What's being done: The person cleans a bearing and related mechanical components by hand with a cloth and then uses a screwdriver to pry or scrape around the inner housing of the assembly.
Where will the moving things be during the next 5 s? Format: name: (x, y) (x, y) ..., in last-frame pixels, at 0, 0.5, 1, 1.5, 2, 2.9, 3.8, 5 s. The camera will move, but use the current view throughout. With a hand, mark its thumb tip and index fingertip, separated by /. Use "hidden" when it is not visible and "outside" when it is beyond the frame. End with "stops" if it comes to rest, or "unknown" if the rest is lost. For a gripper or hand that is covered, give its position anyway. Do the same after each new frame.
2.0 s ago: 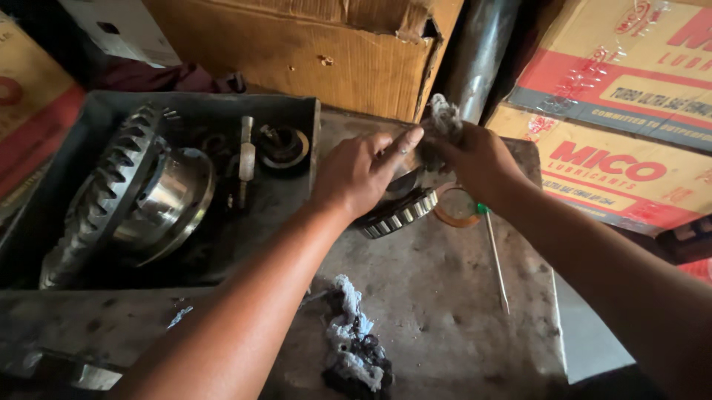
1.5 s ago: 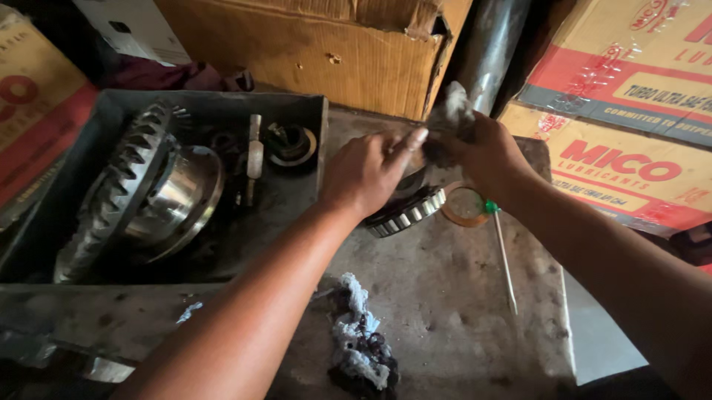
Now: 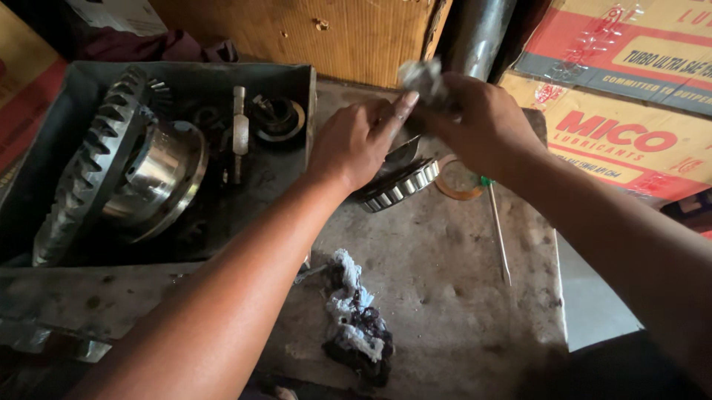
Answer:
small grey cleaning rag: (426, 87) (424, 84) (410, 95) (405, 103) (408, 90) (421, 105) (409, 130) (407, 111)
left hand: (410, 101)/(387, 135) (408, 102)/(389, 137) (417, 111)/(393, 140) (421, 109)/(405, 123) (421, 108)/(391, 140) (399, 92)/(385, 133) (407, 111)/(381, 135) (401, 95)/(392, 115)
right hand: (418, 120)/(436, 102) (426, 120)/(427, 103) (417, 130)/(433, 112) (426, 125)/(431, 102) (417, 113)/(419, 107) (435, 137)/(438, 118) (396, 158)/(409, 119) (404, 121)/(418, 113)

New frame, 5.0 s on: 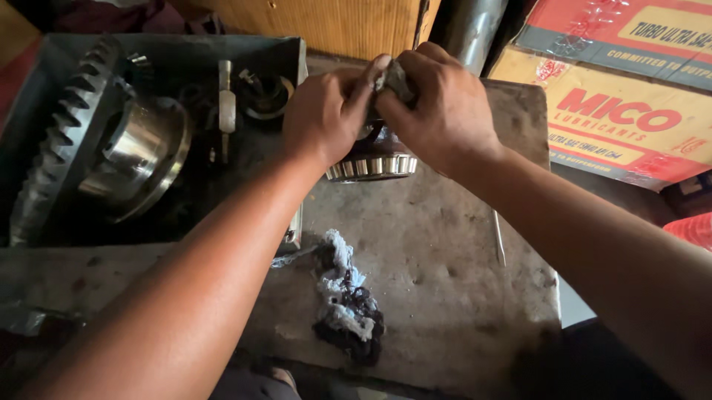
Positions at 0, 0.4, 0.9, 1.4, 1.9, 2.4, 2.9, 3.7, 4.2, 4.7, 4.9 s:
small grey cleaning rag: (393, 82) (398, 74) (401, 93) (396, 94) (408, 106) (405, 98) (419, 104) (429, 75) (400, 107) (415, 120) (430, 130)
left hand: (384, 64)/(377, 88) (375, 65)/(368, 90) (377, 73)/(362, 107) (376, 68)/(355, 112) (380, 75)/(344, 124) (379, 69)/(351, 121) (405, 96)/(352, 128) (372, 71)/(361, 94) (382, 79)/(371, 95) (380, 83)/(363, 112) (380, 77)/(357, 103)
right hand: (389, 94)/(405, 85) (388, 86)/(389, 42) (404, 99)/(408, 76) (403, 104)/(400, 76) (423, 105)/(414, 86) (411, 104)/(407, 86) (422, 105)/(419, 85) (448, 72)/(437, 55) (410, 101)/(407, 89) (420, 106)/(408, 88) (410, 113)/(414, 100)

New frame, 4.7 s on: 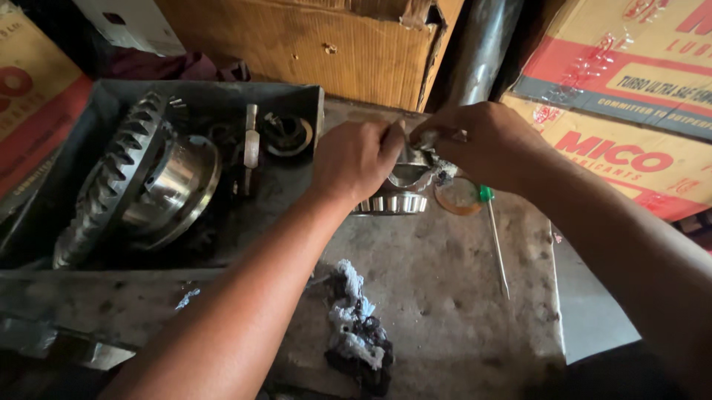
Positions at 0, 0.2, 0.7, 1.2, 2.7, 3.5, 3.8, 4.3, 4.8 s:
steel hub housing with tapered roller bearing: (393, 182) (395, 179) (396, 184) (396, 179) (392, 182) (396, 185) (394, 183) (396, 169) (383, 171)
small grey cleaning rag: (432, 158) (445, 167) (441, 159) (439, 121) (442, 153) (437, 155) (442, 155) (436, 125) (411, 127)
left hand: (402, 127)/(386, 150) (402, 122)/(381, 143) (402, 124)/(380, 147) (414, 127)/(381, 147) (420, 136)/(379, 161) (416, 133)/(382, 154) (417, 184)/(377, 166) (412, 154)/(381, 156) (385, 135)/(366, 124)
right hand: (436, 146)/(425, 131) (427, 152)/(430, 141) (439, 156)/(429, 145) (445, 122)/(436, 103) (435, 146)/(437, 138) (447, 158)/(445, 148) (451, 150)/(450, 140) (448, 133)/(449, 111) (422, 143)/(421, 119)

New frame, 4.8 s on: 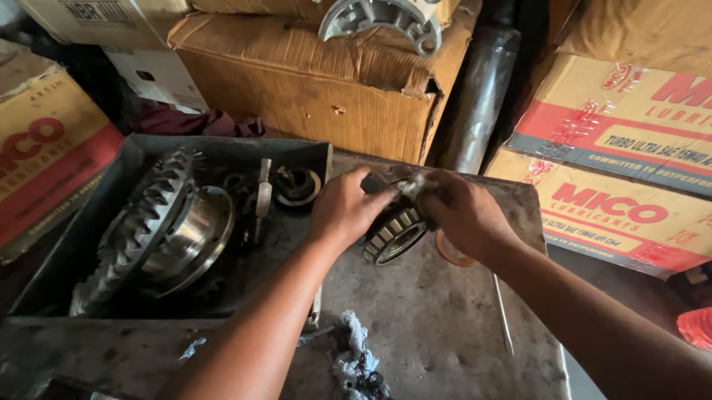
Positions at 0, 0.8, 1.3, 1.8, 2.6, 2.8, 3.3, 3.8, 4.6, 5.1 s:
steel hub housing with tapered roller bearing: (392, 226) (412, 246) (411, 252) stops
small grey cleaning rag: (415, 188) (421, 176) (418, 180) (488, 221) (491, 207) stops
left hand: (393, 193)/(376, 183) (393, 197)/(389, 214) (399, 194)/(391, 213) (405, 209)/(393, 209) (398, 209)/(388, 208) (394, 206)/(394, 202) (399, 208)/(387, 200) (396, 210)/(386, 203) stops
right hand: (427, 201)/(425, 179) (403, 213)/(425, 197) (419, 194)/(421, 203) (485, 201)/(491, 212) (425, 218)/(433, 211) (432, 225)/(435, 230) (433, 226)/(439, 233) (433, 227)/(439, 236) (445, 221)/(439, 224) (432, 217)/(432, 211)

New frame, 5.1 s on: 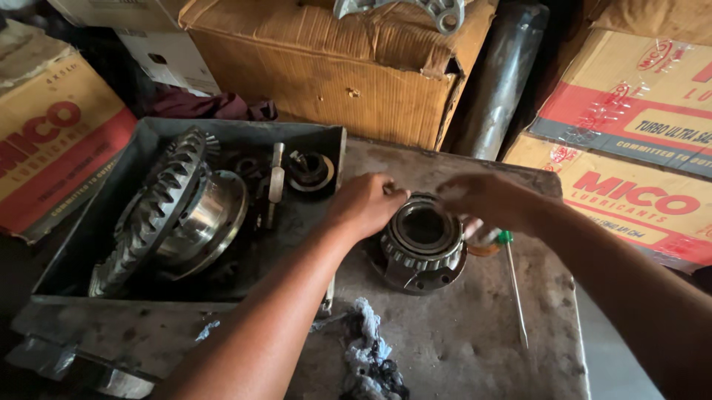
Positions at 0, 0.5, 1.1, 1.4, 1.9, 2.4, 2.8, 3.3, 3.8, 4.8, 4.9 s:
right hand: (443, 202)/(443, 196) (436, 197)/(441, 181) (442, 190)/(439, 178) (445, 212)/(438, 190) (450, 209)/(445, 200) (446, 206)/(444, 202) (445, 204)/(441, 200) (434, 207)/(443, 200) (426, 197)/(433, 179) (426, 197)/(424, 183) (416, 199)/(420, 180)

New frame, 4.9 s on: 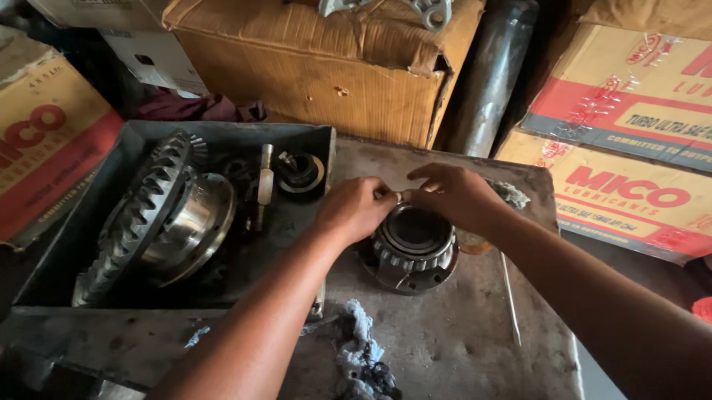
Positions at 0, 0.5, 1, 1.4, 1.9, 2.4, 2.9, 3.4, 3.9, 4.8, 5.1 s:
right hand: (410, 200)/(414, 180) (426, 195)/(423, 181) (435, 198)/(429, 192) (444, 213)/(443, 212) (436, 204)/(433, 199) (426, 202)/(426, 184) (418, 201)/(425, 179) (418, 198)/(426, 175) (442, 201)/(441, 194) (442, 222)/(449, 224) (434, 201)/(437, 193)

